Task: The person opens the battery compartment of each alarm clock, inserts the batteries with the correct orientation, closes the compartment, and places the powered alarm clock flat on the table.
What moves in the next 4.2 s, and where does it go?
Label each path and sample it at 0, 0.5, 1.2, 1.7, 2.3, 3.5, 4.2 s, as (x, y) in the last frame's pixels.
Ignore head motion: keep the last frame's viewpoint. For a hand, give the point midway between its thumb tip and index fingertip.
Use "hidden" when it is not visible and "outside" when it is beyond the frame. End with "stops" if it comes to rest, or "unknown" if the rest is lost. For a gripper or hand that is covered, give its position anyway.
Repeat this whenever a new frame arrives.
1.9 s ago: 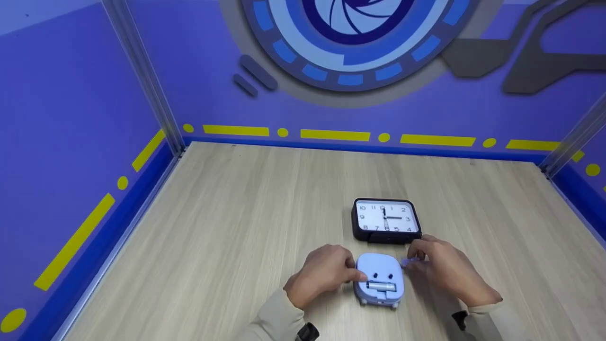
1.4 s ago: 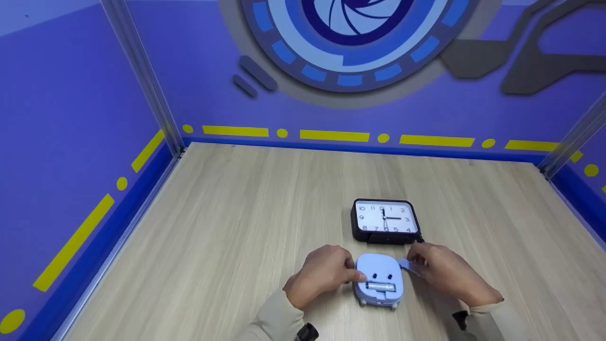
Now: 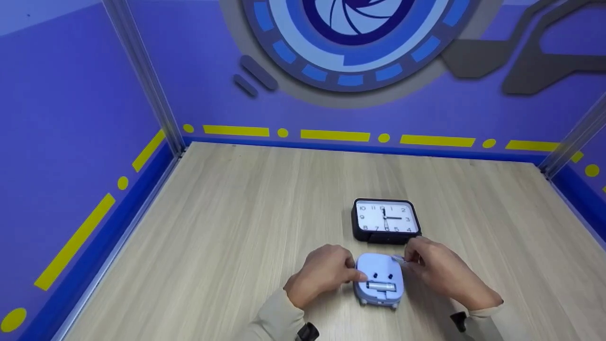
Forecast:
light blue battery cover: (400, 260) (392, 264) (388, 269) (387, 270) (387, 271) (384, 274) (379, 283)
right hand: (409, 266) (404, 269) (400, 274) (399, 274) (400, 274) (395, 277) (392, 287)

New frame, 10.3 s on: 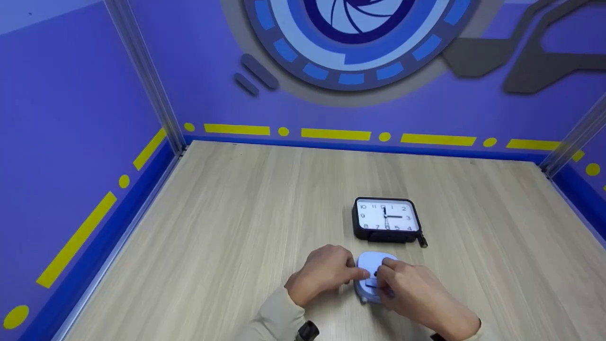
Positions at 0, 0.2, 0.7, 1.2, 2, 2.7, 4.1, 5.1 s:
light blue alarm clock: (373, 275) (373, 274) (374, 275) (374, 275) (375, 275) (378, 276) (371, 263) (370, 262)
light blue battery cover: (372, 282) (372, 282) (374, 283) (373, 283) (374, 283) (393, 276) (391, 264) (390, 264)
right hand: (384, 292) (384, 292) (385, 292) (385, 293) (387, 292) (405, 287) (397, 273) (394, 274)

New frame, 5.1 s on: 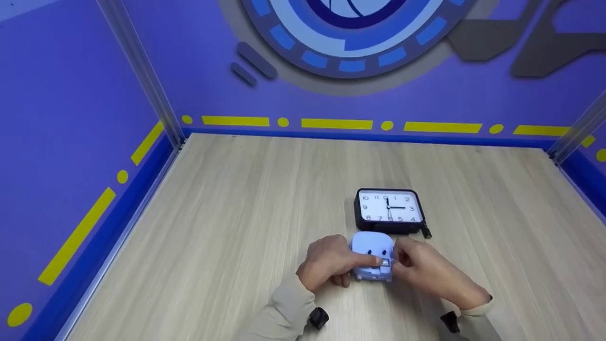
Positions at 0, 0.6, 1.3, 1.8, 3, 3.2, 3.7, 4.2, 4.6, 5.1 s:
light blue battery cover: (393, 256) (394, 255) (394, 255) (390, 252) (372, 263) stops
left hand: (369, 270) (372, 267) (371, 267) (361, 250) (357, 251) (357, 253) (359, 257) stops
right hand: (398, 266) (399, 265) (399, 266) (398, 263) (386, 277) (387, 276) (389, 276) (387, 270) stops

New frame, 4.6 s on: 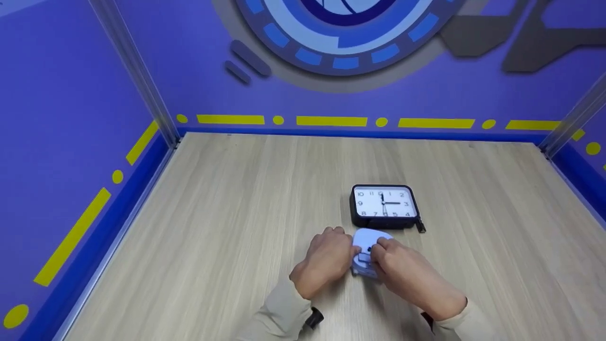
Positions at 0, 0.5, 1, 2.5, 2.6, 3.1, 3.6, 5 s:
light blue battery cover: (365, 258) (367, 260) (366, 258) (374, 262) (373, 262) (374, 263) (375, 263) (385, 264)
right hand: (379, 264) (380, 265) (381, 265) (383, 251) (383, 251) (383, 253) (396, 259) (400, 265)

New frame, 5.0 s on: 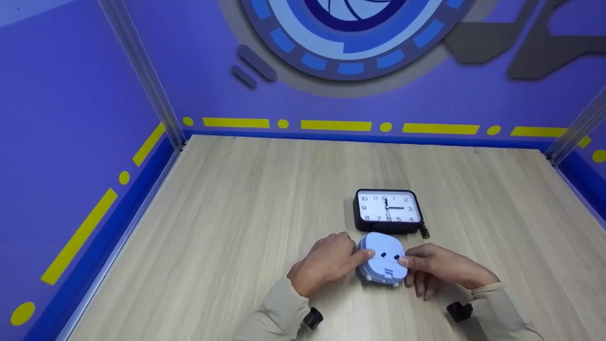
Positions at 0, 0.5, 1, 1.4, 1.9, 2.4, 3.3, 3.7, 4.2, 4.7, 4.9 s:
left hand: (363, 261) (364, 260) (367, 256) (373, 256) (371, 252) (373, 252) (371, 260) (370, 263) (367, 267) stops
right hand: (404, 270) (403, 267) (405, 261) (404, 263) (400, 256) (394, 252) (392, 248) (390, 250) (398, 250) (403, 260) (404, 261)

